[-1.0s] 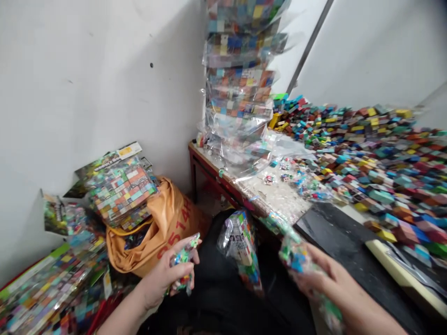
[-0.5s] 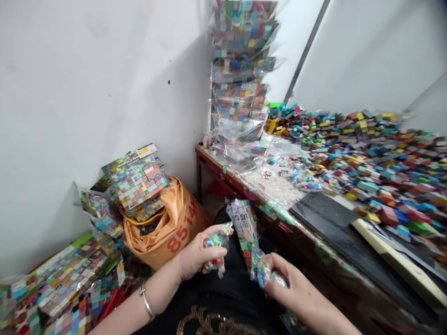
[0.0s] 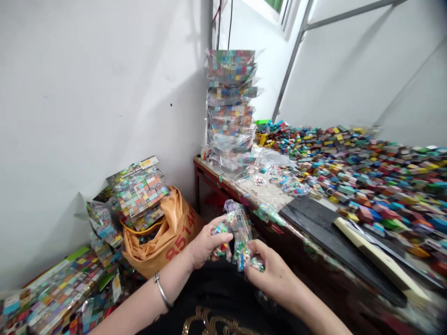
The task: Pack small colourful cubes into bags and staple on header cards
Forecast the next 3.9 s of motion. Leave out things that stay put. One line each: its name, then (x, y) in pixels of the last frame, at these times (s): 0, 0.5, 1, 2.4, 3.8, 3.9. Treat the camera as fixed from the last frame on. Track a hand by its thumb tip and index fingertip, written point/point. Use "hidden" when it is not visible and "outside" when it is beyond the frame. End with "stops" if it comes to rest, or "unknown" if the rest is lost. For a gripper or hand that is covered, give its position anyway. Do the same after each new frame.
handful of small colourful packets: (222, 238) (204, 237) (199, 245) (213, 259) (233, 228) (235, 227)
long bunch of small colourful packets: (247, 260) (231, 255) (241, 263) (234, 241) (247, 243) (247, 246)
left hand: (232, 234)/(233, 218) (213, 233)/(217, 218) (208, 240)/(216, 223) (224, 253)/(226, 236) (238, 217)/(230, 212) (244, 221)/(233, 212)
right hand: (249, 267)/(248, 261) (232, 265)/(231, 260) (234, 260)/(232, 259) (236, 239)/(233, 228) (245, 243)/(247, 223) (249, 246)/(251, 228)

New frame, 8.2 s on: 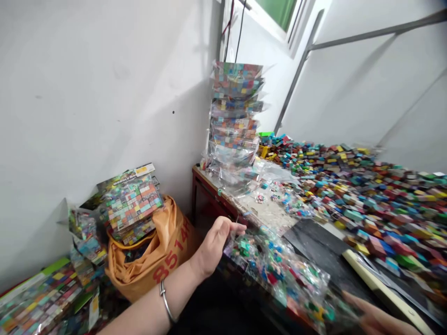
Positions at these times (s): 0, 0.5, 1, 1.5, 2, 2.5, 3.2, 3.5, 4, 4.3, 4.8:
clear bag with sheet of colourful cubes: (279, 277) (284, 278) (271, 276) (256, 269) (255, 272) (274, 280) (265, 280) (265, 272) (264, 272) (271, 272) (274, 274)
left hand: (229, 221)/(238, 228) (239, 228)/(244, 231) (236, 232)/(242, 236) (232, 234)/(240, 238) (228, 236)/(233, 241) (230, 233)/(233, 237) (230, 234)/(233, 239) (232, 232)/(235, 237) (230, 228)/(234, 228) (272, 272)/(280, 212) (279, 249)/(281, 254)

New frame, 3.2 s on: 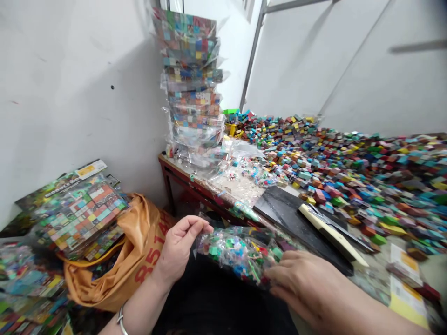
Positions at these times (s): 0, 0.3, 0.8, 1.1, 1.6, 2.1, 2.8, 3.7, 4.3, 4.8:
clear bag with sheet of colourful cubes: (239, 257) (238, 250) (237, 250) (243, 247) (246, 250) (249, 252) (255, 250) (255, 250) (251, 247) (250, 246)
left hand: (201, 223)/(206, 226) (202, 220)/(207, 225) (199, 218)/(204, 215) (242, 252)/(245, 190) (248, 225)/(251, 229) (250, 222)/(252, 226) (251, 223)/(251, 227) (249, 225)/(249, 229) (208, 217)/(213, 214) (213, 207)/(212, 208)

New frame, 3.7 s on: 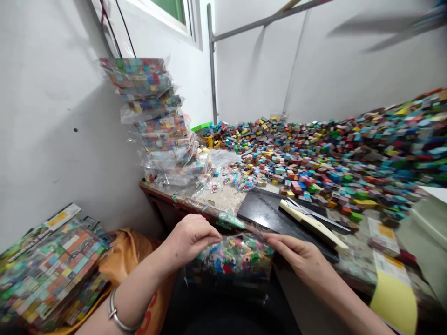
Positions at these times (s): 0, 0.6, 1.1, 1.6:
left hand: (220, 239)/(222, 243) (182, 240)/(188, 235) (184, 228)/(185, 230) (192, 249)/(190, 223)

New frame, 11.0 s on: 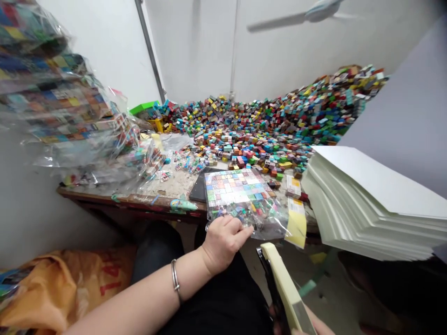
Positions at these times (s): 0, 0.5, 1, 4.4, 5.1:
cream and black stapler: hidden hidden (283, 287) (263, 267) (262, 269)
left hand: (245, 229)/(252, 229) (244, 234)/(249, 236) (245, 234)/(247, 238) (242, 238)/(242, 244) (243, 237)/(245, 242)

